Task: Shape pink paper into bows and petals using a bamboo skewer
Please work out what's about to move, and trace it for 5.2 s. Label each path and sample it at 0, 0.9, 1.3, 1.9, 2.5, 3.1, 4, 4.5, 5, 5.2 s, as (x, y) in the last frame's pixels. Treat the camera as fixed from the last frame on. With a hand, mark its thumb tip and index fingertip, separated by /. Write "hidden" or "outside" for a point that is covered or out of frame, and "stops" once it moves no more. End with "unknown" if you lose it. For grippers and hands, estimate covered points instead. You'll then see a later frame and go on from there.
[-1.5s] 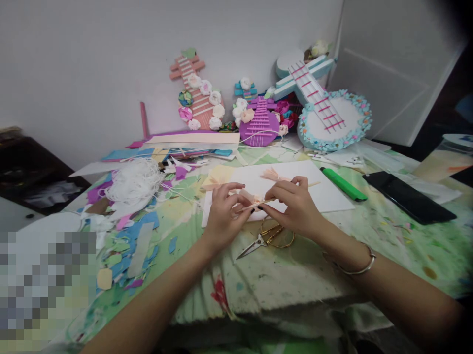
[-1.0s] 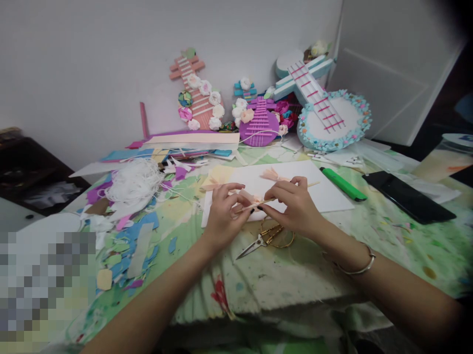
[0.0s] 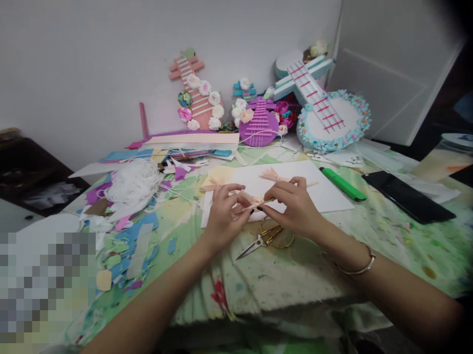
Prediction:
bamboo skewer: (279, 197) (278, 197) (278, 197) (278, 197) (278, 197) (278, 197) (281, 193) (304, 186) (288, 204) (288, 201)
pink crepe paper petal piece: (251, 204) (251, 204) (251, 204) (251, 204) (251, 204) (251, 204) (246, 202) (246, 205) (257, 217) (258, 216)
left hand: (249, 207)/(248, 209) (249, 207)/(248, 210) (249, 208)/(248, 209) (249, 208)/(248, 210) (249, 208)/(247, 210) (249, 208)/(247, 210) (246, 206)/(246, 206) (246, 209)/(247, 209) (257, 224)/(259, 224) (259, 225)/(262, 224)
right hand: (264, 204)/(269, 203) (263, 204)/(268, 204) (263, 205)/(268, 204) (263, 205)/(268, 204) (263, 205)/(268, 204) (263, 205)/(268, 204) (269, 199)/(270, 200) (279, 190)/(280, 190) (265, 213)/(268, 212) (265, 206)/(270, 208)

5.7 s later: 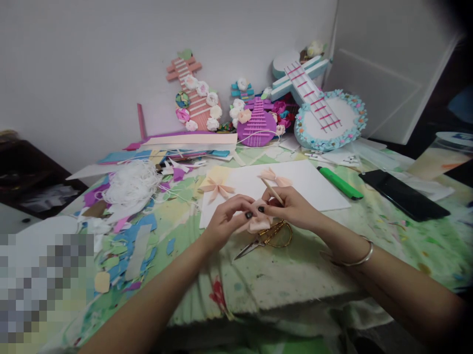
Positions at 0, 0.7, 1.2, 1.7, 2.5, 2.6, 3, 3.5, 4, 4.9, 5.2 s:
bamboo skewer: (284, 203) (279, 212) (283, 210) (282, 210) (273, 205) (272, 205) (275, 203) stops
pink crepe paper petal piece: (256, 218) (253, 221) (254, 220) (256, 223) (252, 228) stops
left hand: (252, 215)/(255, 217) (254, 215)/(252, 213) (254, 214)/(250, 213) (257, 218)/(254, 211) (258, 216)/(258, 213) (258, 216)/(258, 212) (257, 216)/(257, 210) (252, 205)/(256, 208) (251, 210)/(255, 208) stops
right hand: (261, 209)/(266, 210) (262, 225)/(263, 222) (262, 218)/(265, 218) (265, 220)/(271, 220) (265, 207)/(258, 208) (265, 208)/(256, 207) (269, 208)/(251, 204) (266, 207)/(251, 206) (265, 206)/(258, 205) stops

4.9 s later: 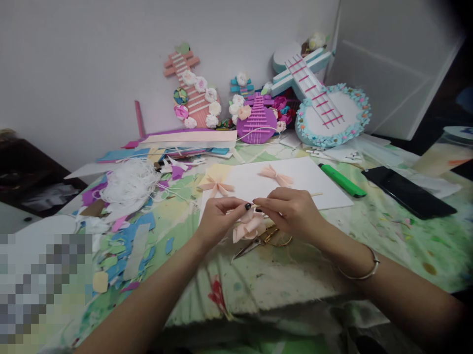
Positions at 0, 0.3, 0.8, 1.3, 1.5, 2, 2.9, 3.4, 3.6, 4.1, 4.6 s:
pink crepe paper petal piece: (249, 224) (249, 225) (249, 223) (248, 222) (249, 223) (252, 220) (250, 210) (250, 204) stops
right hand: (263, 207)/(256, 204) (264, 206)/(257, 203) (264, 206)/(259, 204) (265, 206)/(260, 205) (264, 206)/(260, 206) (260, 207)/(265, 208) stops

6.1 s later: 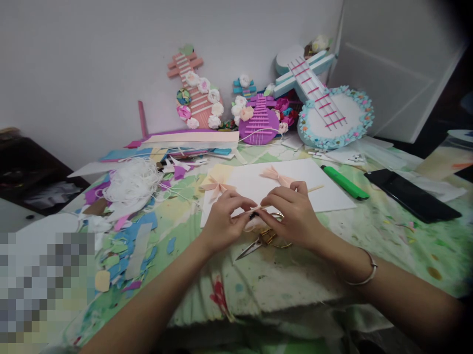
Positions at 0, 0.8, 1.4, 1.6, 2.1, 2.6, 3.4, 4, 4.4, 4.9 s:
pink crepe paper petal piece: (250, 212) (252, 209) (250, 202) (250, 202) (251, 200) (251, 200) (249, 201) (250, 205) stops
right hand: (262, 208)/(266, 210) (260, 209)/(265, 209) (261, 206)/(267, 207) (260, 205)/(268, 207) (260, 204)/(269, 206) (261, 204)/(269, 206) (262, 209)/(251, 205) (264, 208)/(248, 205) (263, 205)/(255, 204) (263, 203)/(259, 205)

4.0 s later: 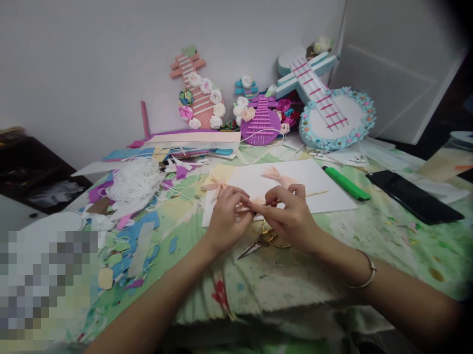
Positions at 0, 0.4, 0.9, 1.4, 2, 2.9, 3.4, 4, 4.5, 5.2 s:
right hand: (265, 208)/(250, 205) (265, 205)/(256, 204) (265, 203)/(260, 205) (265, 203)/(261, 204) (265, 201)/(262, 204) (265, 203)/(263, 208) (263, 204)/(273, 207) stops

